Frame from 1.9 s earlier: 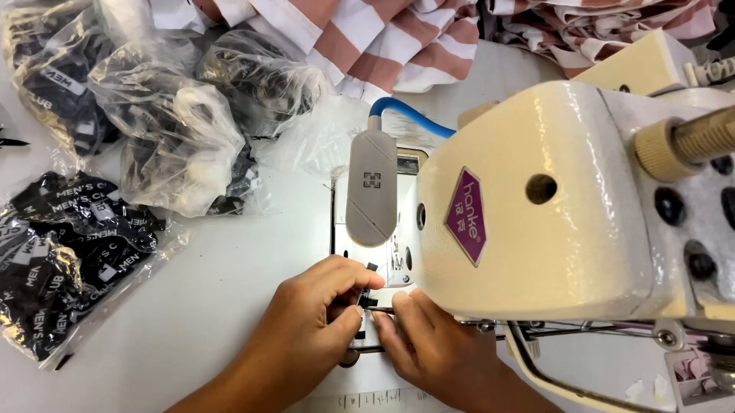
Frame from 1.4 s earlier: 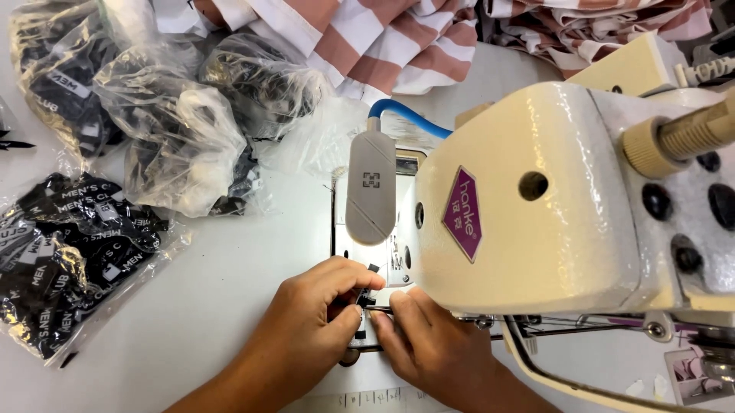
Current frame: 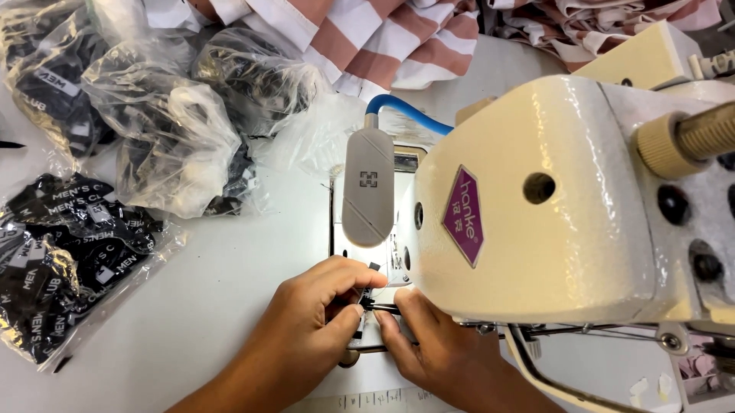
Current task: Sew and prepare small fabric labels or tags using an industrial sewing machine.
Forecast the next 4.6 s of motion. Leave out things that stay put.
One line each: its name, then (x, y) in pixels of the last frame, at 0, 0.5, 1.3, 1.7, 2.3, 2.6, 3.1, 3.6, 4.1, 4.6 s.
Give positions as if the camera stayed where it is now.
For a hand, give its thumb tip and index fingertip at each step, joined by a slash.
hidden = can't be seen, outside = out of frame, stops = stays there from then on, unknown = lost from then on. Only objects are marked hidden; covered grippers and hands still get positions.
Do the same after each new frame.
black thread snips: (390, 309) (385, 309) (393, 306) (389, 309) (388, 309) (387, 309) (387, 308) (380, 307) (401, 326) (415, 321)
left hand: (346, 309)/(387, 286) (344, 311)/(386, 291) (351, 307)/(387, 282) (355, 304)/(386, 281) (349, 308)/(387, 281) (349, 308)/(387, 281) (348, 308)/(386, 281) (346, 312)/(389, 281) (358, 318)/(399, 295) (362, 322)/(400, 292)
right hand: (383, 311)/(401, 314) (376, 311)/(400, 317) (386, 305)/(407, 306) (383, 314)/(398, 315) (381, 311)/(403, 317) (382, 309)/(400, 313) (384, 309)/(395, 312) (380, 313)/(400, 318) (379, 320)/(385, 323) (387, 312)/(388, 328)

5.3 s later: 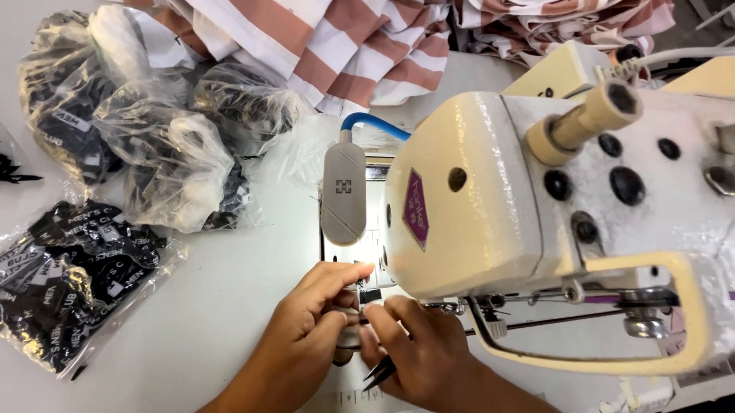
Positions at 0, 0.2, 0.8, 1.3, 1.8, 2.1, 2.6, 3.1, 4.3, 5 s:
black MEN'S CLUB label with size tab: (364, 297) (354, 301) (354, 315) (370, 321) (370, 321) (366, 317) (369, 312) (372, 312) (374, 310) (376, 305)
black thread snips: (382, 371) (418, 347) (402, 356) (418, 333) (415, 321) (414, 318) hidden hidden hidden hidden
left hand: (340, 316)/(376, 272) (340, 310)/(365, 277) (349, 325)/(365, 322) (365, 322)/(367, 318) (364, 325)/(364, 336) (368, 326)/(366, 334) (367, 315)/(365, 329) (357, 310)/(366, 327) (354, 304)/(364, 313) (369, 307)/(361, 318)
right hand: (366, 332)/(371, 310) (392, 315)/(395, 328) (378, 330)/(378, 304) (385, 323)/(386, 336) (385, 321)/(388, 334) (385, 316)/(387, 333) (383, 315)/(387, 324) (390, 311)/(389, 321) (391, 309)/(391, 316) (391, 304)/(391, 306)

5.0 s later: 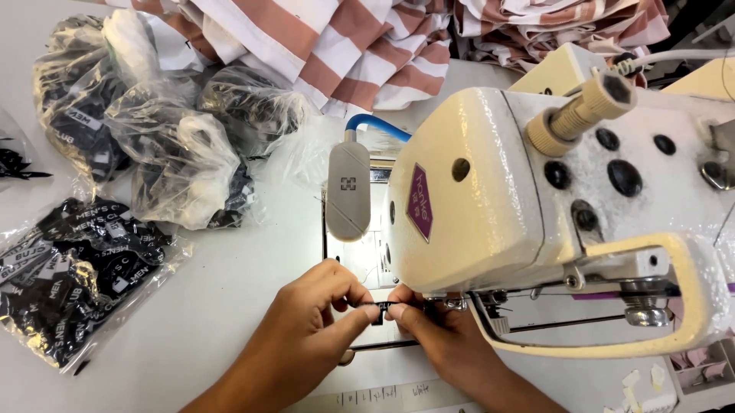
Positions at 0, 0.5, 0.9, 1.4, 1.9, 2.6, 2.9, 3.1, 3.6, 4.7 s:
black MEN'S CLUB label with size tab: (380, 309) (386, 281) (379, 274) (382, 276) (387, 283) (387, 292) stops
black thread snips: hidden (425, 309) (421, 324) (405, 331) (400, 293) (400, 300) (399, 300) (410, 301) hidden hidden
left hand: (374, 309)/(366, 321) (367, 273)/(367, 297) (364, 268)/(371, 286) (364, 272)/(376, 285) (369, 280)/(383, 294) (374, 287)/(382, 304) (373, 287)/(385, 305) (372, 288)/(382, 302) (380, 291)/(386, 300) (373, 290)/(378, 301)
right hand: (395, 308)/(395, 310) (404, 297)/(406, 291) (394, 307)/(410, 292) (393, 341)/(401, 309) (393, 303)/(403, 267) (397, 308)/(399, 280) (396, 310)/(399, 282) (408, 307)/(402, 280) (404, 304)/(403, 290) (402, 301)/(409, 322)

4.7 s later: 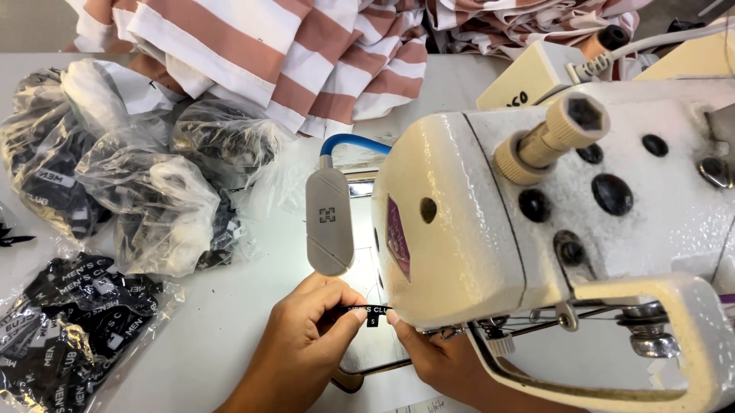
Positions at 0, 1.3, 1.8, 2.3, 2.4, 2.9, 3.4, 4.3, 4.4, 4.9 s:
black MEN'S CLUB label with size tab: (373, 312) (368, 323) (365, 317) (368, 319) (368, 318) (348, 351) (353, 342) (354, 338) stops
black thread snips: hidden (403, 327) (405, 322) (409, 324) (408, 323) (379, 405) (381, 331) (378, 339) stops
left hand: (359, 312)/(366, 323) (342, 332)/(360, 339) (346, 319)/(355, 337) (346, 321)/(361, 331) (342, 318)/(349, 293) (339, 338)/(357, 325) (348, 343)/(354, 310) (346, 349)/(344, 300) stops
right hand: (391, 319)/(402, 340) (385, 329)/(393, 315) (385, 325)/(395, 313) (388, 326)/(401, 325) (391, 327)/(400, 318) (357, 397)/(364, 374) (378, 349)/(377, 315) (376, 355)/(376, 322) (377, 357)/(377, 323) (377, 353)/(379, 328)

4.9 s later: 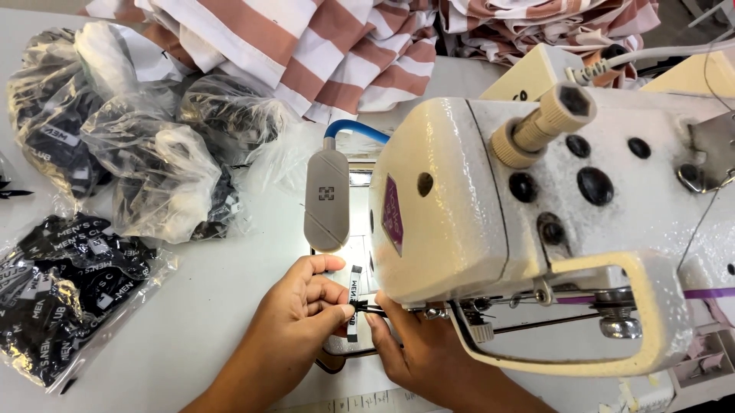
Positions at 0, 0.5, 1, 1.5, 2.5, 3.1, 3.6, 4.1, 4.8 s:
left hand: (347, 308)/(346, 269) (345, 311)/(347, 275) (344, 317)/(351, 281) (346, 305)/(344, 278) (346, 314)/(353, 285) (347, 308)/(347, 278) stops
right hand: (373, 322)/(376, 300) (370, 321)/(372, 303) (373, 324)/(373, 304) (376, 321)/(375, 298) (376, 325)/(373, 308) (378, 319)/(377, 305) (378, 320)/(378, 308) (375, 319)/(377, 307) (373, 319)/(377, 317)

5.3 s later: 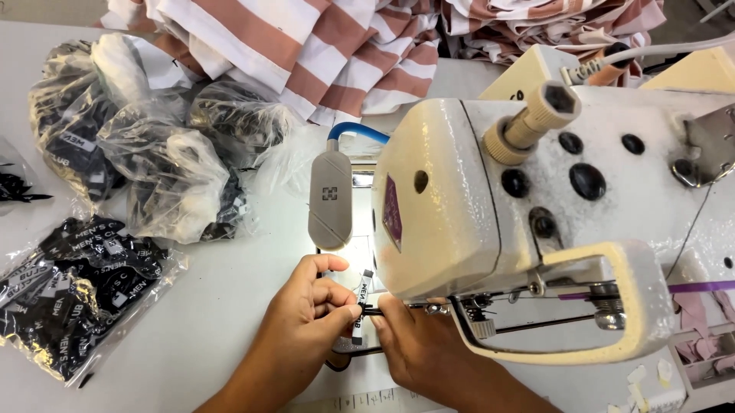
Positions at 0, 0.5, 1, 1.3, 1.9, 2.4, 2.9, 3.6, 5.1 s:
black thread snips: (374, 311) (371, 312) (385, 308) (398, 319) (413, 337) (415, 324) (409, 324) (381, 315) (377, 315)
left hand: (353, 310)/(346, 274) (352, 310)/(347, 274) (352, 309)/(348, 276) (361, 329)/(364, 287) (355, 320)/(354, 290) (364, 319)/(373, 313) (365, 316)/(368, 311) (358, 315)/(369, 300) (358, 316)/(364, 296)
right hand: (381, 321)/(383, 314) (379, 319)/(387, 323) (383, 320)/(378, 308) (376, 314)/(390, 333) (387, 333)/(388, 305) (386, 316)/(378, 322) (380, 317)/(372, 321) (382, 323)/(381, 300) (382, 323)/(382, 305)

